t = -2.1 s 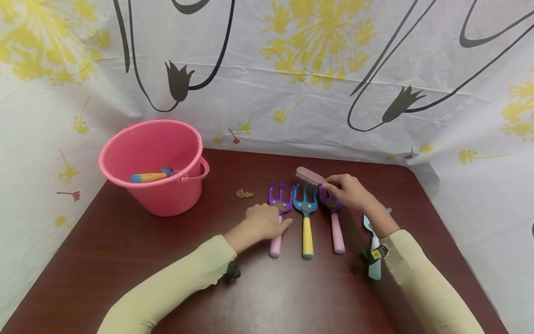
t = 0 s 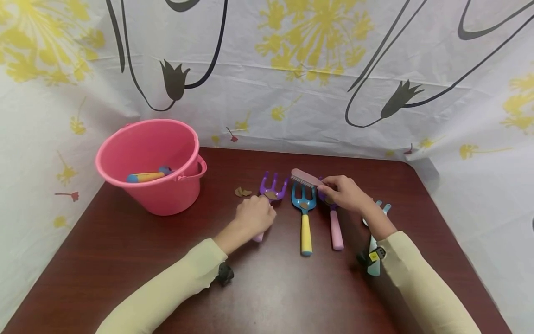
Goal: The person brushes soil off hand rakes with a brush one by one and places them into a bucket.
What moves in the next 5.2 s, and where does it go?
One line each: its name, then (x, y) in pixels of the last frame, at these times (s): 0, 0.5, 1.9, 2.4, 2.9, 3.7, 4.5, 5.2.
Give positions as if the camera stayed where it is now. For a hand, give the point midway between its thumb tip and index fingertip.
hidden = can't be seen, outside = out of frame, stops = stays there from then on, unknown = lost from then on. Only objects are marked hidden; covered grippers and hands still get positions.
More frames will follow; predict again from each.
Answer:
pink brush: (311, 180) (302, 177) (267, 178) (265, 183) (269, 172) (271, 176) (274, 171) (275, 176)
purple hand rake with pink handle: (267, 206) (255, 193) (247, 196) stops
left hand: (273, 211) (261, 197) (254, 199) stops
right hand: (323, 187) (315, 185) (281, 183) (280, 185) (284, 178) (285, 181) (288, 178) (289, 182)

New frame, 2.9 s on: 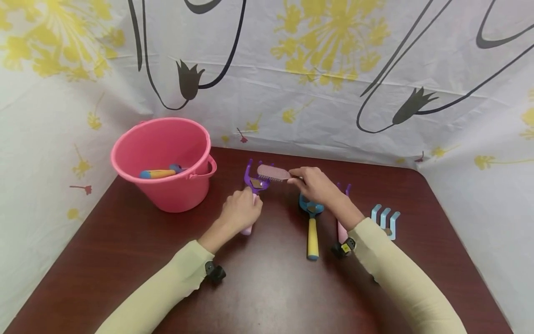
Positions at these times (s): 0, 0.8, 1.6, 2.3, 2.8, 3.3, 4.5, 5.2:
pink brush: (279, 173) (280, 178) (284, 173) (284, 178) (294, 173) (302, 166) (286, 167) (277, 179)
purple hand rake with pink handle: (254, 197) (253, 197) (253, 198) (253, 197) (250, 193) (251, 184) (259, 196) (253, 199)
left hand: (261, 199) (261, 199) (261, 199) (261, 199) (256, 196) (253, 191) stops
right hand: (293, 180) (294, 183) (297, 180) (297, 184) (307, 180) (316, 173) (300, 174) (293, 183)

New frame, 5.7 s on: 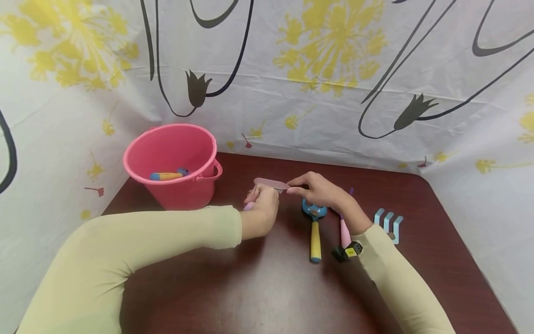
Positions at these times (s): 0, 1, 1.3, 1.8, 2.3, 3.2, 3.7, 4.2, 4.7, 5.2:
pink brush: (276, 185) (276, 181) (281, 178) (278, 181) (287, 170) (297, 170) (306, 169) (315, 169) stops
purple hand rake with pink handle: (255, 199) (254, 196) (254, 196) (254, 196) (260, 190) (251, 176) (227, 142) (189, 136) (176, 152) (178, 153)
left hand: (254, 196) (256, 194) (256, 194) (258, 193) (255, 192) (249, 180) (225, 154) (186, 152) (178, 164) (179, 163)
right hand: (291, 191) (291, 186) (295, 182) (292, 187) (299, 177) (310, 178) (320, 177) (328, 178) (330, 179) (331, 181)

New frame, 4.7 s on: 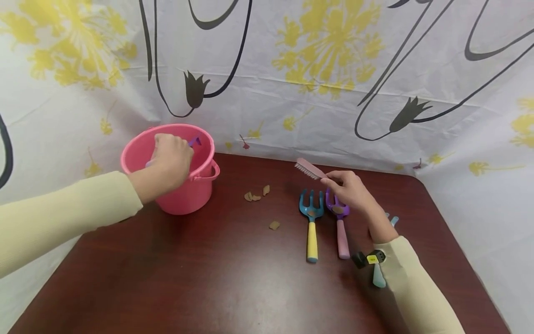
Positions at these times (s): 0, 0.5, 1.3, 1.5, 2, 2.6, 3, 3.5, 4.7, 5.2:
pink brush: (314, 170) (315, 172) (315, 173) (316, 172) (318, 172) (324, 170) stops
purple hand rake with pink handle: (174, 152) (176, 153) (179, 160) (179, 164) (178, 173) stops
left hand: (176, 164) (177, 163) (181, 165) (184, 166) (197, 146) (264, 183) (293, 214) (319, 227) (321, 232) (315, 218)
right hand: (327, 180) (328, 182) (328, 183) (328, 183) (331, 182) (336, 180) stops

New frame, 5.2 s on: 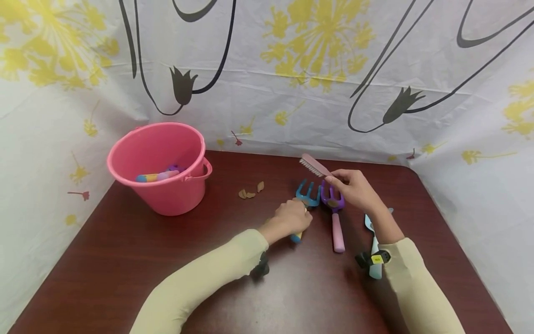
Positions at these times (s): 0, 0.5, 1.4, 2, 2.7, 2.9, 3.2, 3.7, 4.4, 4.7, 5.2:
pink brush: (319, 168) (317, 165) (314, 165) (298, 170) (288, 180) (288, 178) (289, 170) (287, 176) (283, 179) (284, 172) (283, 177)
blue hand rake with yellow handle: (304, 212) (297, 198) (277, 193) (269, 193) (270, 194) (269, 194) (268, 193) (265, 194) stops
left hand: (310, 214) (300, 199) (288, 198) (280, 197) (281, 198) (280, 197) (280, 197) (277, 197) stops
right hand: (332, 178) (330, 175) (327, 175) (314, 174) (304, 181) (303, 179) (304, 175) (301, 178) stops

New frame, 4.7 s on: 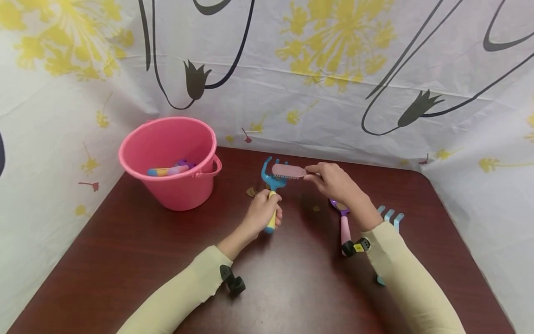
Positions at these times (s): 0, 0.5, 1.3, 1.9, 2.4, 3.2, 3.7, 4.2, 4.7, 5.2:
pink brush: (295, 172) (294, 177) (309, 169) (316, 164) (319, 166) (317, 170) (319, 175) stops
blue hand rake with yellow handle: (273, 193) (274, 192) (269, 190) (259, 176) (256, 180) (252, 184) (250, 185) (250, 169) (234, 146) (196, 138)
left hand: (284, 199) (285, 196) (280, 194) (263, 186) (259, 189) (255, 194) (252, 194) (251, 182) (235, 161) (198, 153)
right hand: (308, 176) (309, 178) (323, 175) (330, 172) (333, 174) (331, 178) (333, 183) stops

